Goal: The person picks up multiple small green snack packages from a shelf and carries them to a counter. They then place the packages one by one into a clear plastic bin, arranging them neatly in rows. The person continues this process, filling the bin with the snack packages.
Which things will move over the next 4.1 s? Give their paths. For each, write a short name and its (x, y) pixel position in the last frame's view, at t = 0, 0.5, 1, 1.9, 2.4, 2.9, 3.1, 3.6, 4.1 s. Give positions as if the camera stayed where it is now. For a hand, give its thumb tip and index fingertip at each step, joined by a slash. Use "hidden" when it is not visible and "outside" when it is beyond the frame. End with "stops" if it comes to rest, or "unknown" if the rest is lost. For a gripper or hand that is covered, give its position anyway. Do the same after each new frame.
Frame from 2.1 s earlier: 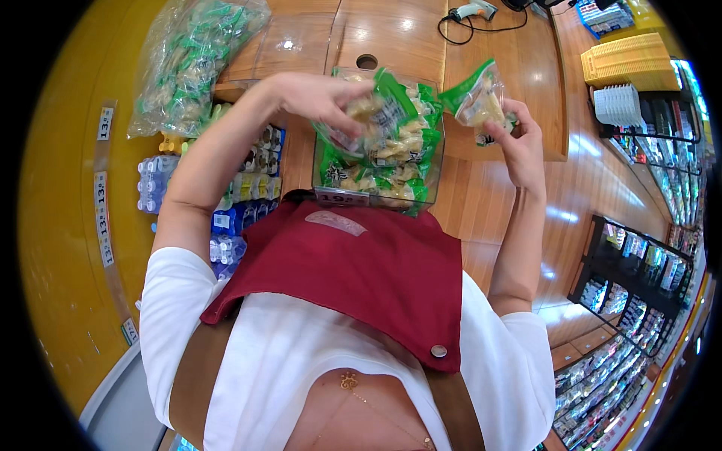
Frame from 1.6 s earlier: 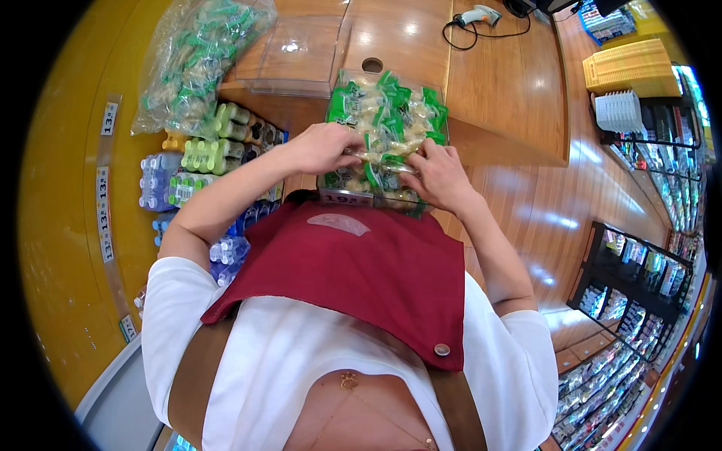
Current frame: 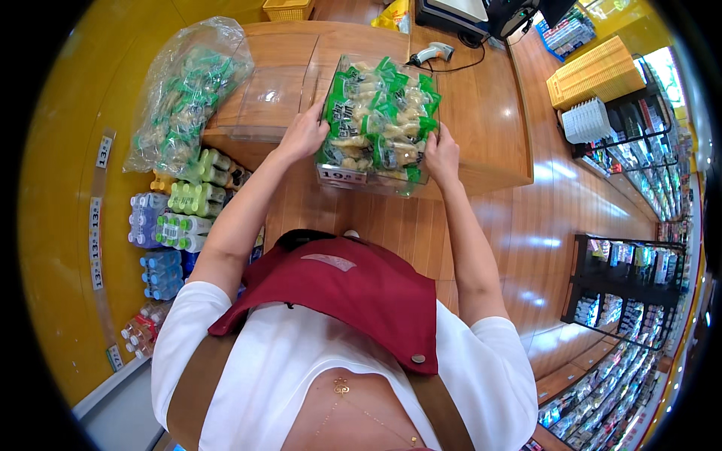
clear plastic bin of green snack packs: (378, 124) (375, 105) (375, 105) (375, 103) (370, 105) (370, 104) (363, 99) stops
left hand: (324, 121)/(327, 91) (346, 127)/(345, 105) (347, 139)/(352, 132) (347, 141)/(350, 136) (341, 143)/(339, 143) (344, 146)/(351, 124) (286, 128)/(280, 106) (173, 144)/(161, 151) (154, 141)/(163, 146)
right hand: (432, 133)/(433, 122) (397, 146)/(400, 122) (391, 145)/(393, 129) (388, 141)/(388, 138) (396, 146)/(397, 149) (399, 148)/(396, 141) (416, 152)/(414, 124) (293, 106)/(284, 91) (271, 137)/(270, 132)

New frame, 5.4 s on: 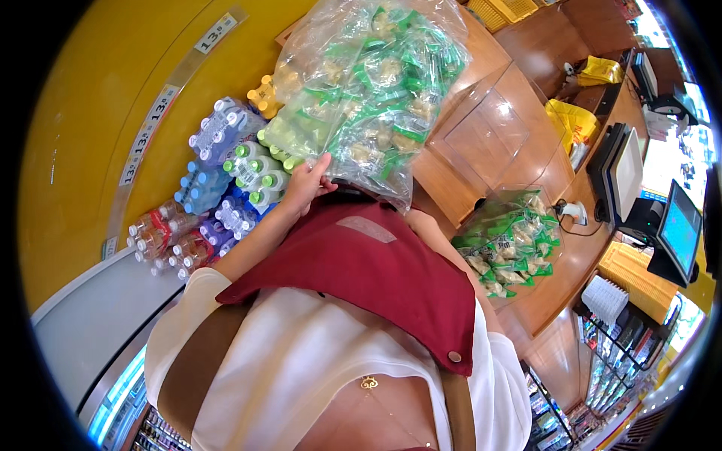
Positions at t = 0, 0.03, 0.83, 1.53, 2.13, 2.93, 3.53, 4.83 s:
large clear plastic bag of snack packs: (370, 90) (367, 93) (365, 95) (364, 95) (365, 94) (366, 85) (376, 49) (394, 68)
blue box cutter: hidden hidden (395, 158) (350, 138) (358, 154) (418, 34) (438, 24) (479, 108)
left hand: (326, 160)/(327, 167) (324, 162)/(325, 169) (315, 160)/(321, 173) (323, 167)/(330, 178) (330, 170)/(330, 181) (346, 179)/(339, 187) (390, 109)/(381, 97) (305, 129)/(302, 112)
right hand: (389, 229)/(387, 222) (387, 226)/(385, 219) (401, 166)/(394, 151) (348, 145)/(349, 134) (364, 164)/(359, 141) (421, 49)/(426, 41) (439, 38)/(449, 35) (468, 123)/(475, 116)

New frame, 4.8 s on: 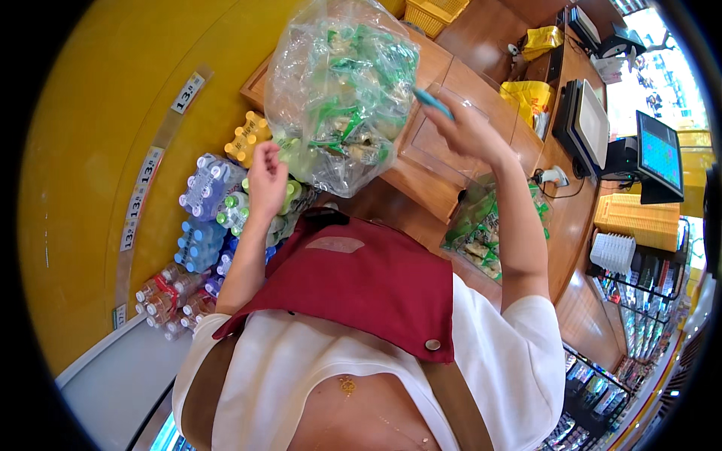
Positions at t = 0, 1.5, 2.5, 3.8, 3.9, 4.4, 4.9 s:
large clear plastic bag of snack packs: (342, 96) (342, 96) (342, 96) (335, 78) (331, 79) (354, 90) (347, 86)
small green snack pack: hidden (472, 225) (557, 290) hidden hidden hidden hidden
left hand: (285, 164)/(279, 149) (478, 220)/(488, 215) unknown
right hand: (427, 119)/(432, 112) (462, 258)/(491, 236) (553, 299)/(561, 282) (513, 268)/(527, 253) (513, 267)/(528, 252) (527, 280)/(542, 261) (510, 244)/(511, 234)

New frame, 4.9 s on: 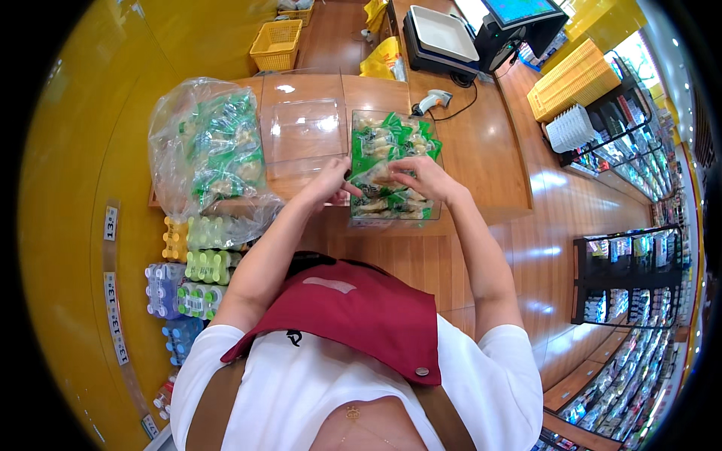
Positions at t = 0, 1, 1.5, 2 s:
left hand: (347, 161)/(351, 169) (227, 199)/(226, 171) (246, 180)/(231, 167) (215, 176)/(213, 180)
right hand: (395, 178)/(392, 170) (397, 191)/(386, 176) (386, 196)/(372, 177) (374, 207)/(362, 187)

